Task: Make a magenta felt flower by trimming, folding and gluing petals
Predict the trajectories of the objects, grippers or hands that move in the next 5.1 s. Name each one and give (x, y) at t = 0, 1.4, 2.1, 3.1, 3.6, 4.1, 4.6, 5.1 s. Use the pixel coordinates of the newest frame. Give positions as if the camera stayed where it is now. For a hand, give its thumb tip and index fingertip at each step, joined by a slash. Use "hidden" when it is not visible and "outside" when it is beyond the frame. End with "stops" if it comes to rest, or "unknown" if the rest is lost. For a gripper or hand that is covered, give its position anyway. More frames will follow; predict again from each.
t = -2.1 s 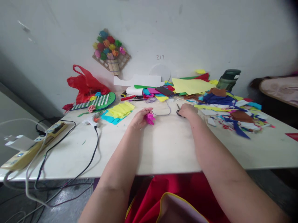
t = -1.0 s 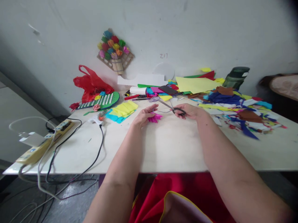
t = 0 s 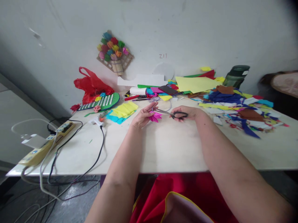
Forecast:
black-handled scissors: (171, 114) (165, 113) (163, 113) (162, 113) (162, 113) (162, 113) (162, 114) (168, 103)
right hand: (172, 118)/(171, 118) (166, 117)/(165, 117) (165, 118)/(165, 117) (162, 118)/(162, 118) (161, 118)/(160, 118) (161, 119)/(162, 118) (162, 119)/(162, 117) (165, 106)/(165, 107)

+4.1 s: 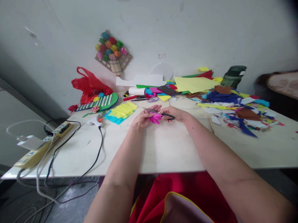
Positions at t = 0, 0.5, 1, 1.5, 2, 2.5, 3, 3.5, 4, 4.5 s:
magenta felt flower: (156, 118) (156, 118) (156, 118) (155, 118) (151, 121) (148, 122) (148, 121) (149, 121) (150, 121) (152, 116)
black-handled scissors: (161, 113) (161, 114) (168, 104) (176, 107) (184, 111) stops
thin grey string: (169, 104) (170, 104) (170, 106) (170, 108) (171, 102) (171, 102) (169, 110) (169, 110) (160, 112) (173, 99)
left hand: (153, 116)/(157, 106) (154, 116)/(157, 106) (153, 116)/(156, 106) (152, 114)/(154, 107) (153, 113)/(156, 110) (153, 111)/(156, 107) (152, 110)/(154, 108) stops
right hand: (160, 119)/(161, 118) (161, 119)/(161, 118) (164, 106)/(164, 107) unknown

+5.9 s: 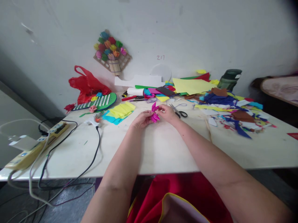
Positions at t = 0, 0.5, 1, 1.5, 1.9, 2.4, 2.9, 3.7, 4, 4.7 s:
magenta felt flower: (155, 114) (155, 114) (158, 113) (157, 113) (157, 113) (162, 114) (158, 112) (153, 113) (155, 113) (157, 111)
left hand: (153, 114)/(154, 113) (156, 113)/(153, 113) (158, 114)/(157, 115) (157, 116)/(156, 116) (156, 117)/(156, 118) (160, 117)/(159, 120) (158, 115)/(159, 115) (153, 114)/(154, 115) (155, 113)/(154, 114) (159, 115)/(157, 115)
right hand: (156, 112)/(155, 110) (157, 112)/(155, 111) (158, 111)/(158, 110) (158, 112)/(157, 111) (156, 113)/(156, 112) (159, 112)/(160, 112) (157, 109)/(158, 110) (159, 114)/(152, 112) (155, 113)/(153, 111) (156, 110)/(158, 110)

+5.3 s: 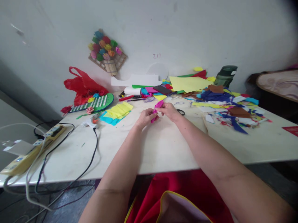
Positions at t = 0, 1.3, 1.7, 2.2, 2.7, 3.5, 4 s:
left hand: (159, 113)/(156, 115) (151, 111)/(151, 110) (153, 113)/(153, 112) stops

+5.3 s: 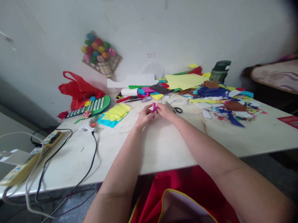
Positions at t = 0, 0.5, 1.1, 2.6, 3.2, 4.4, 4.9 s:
left hand: (155, 113)/(153, 105) (151, 112)/(152, 107) (150, 113)/(151, 107) (153, 108)/(150, 109) (152, 106)/(150, 109) (151, 106)/(148, 109) (150, 107)/(147, 111)
right hand: (157, 108)/(155, 110) (158, 108)/(155, 109) (157, 108)/(154, 109) (153, 110)/(153, 112) (152, 111)/(152, 113) stops

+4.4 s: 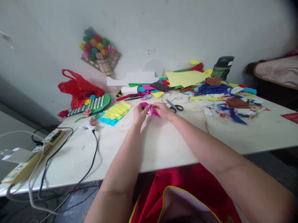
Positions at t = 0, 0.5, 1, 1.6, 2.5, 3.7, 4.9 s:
left hand: (151, 104)/(149, 107) (150, 105)/(147, 109) (151, 107)/(147, 111) (151, 108)/(149, 110) (150, 104)/(148, 109) (144, 108)/(142, 106) (148, 111)/(147, 110)
right hand: (150, 109)/(152, 110) (149, 109)/(151, 111) (151, 111)/(151, 113) (151, 112)/(150, 113) (151, 115)/(152, 114) stops

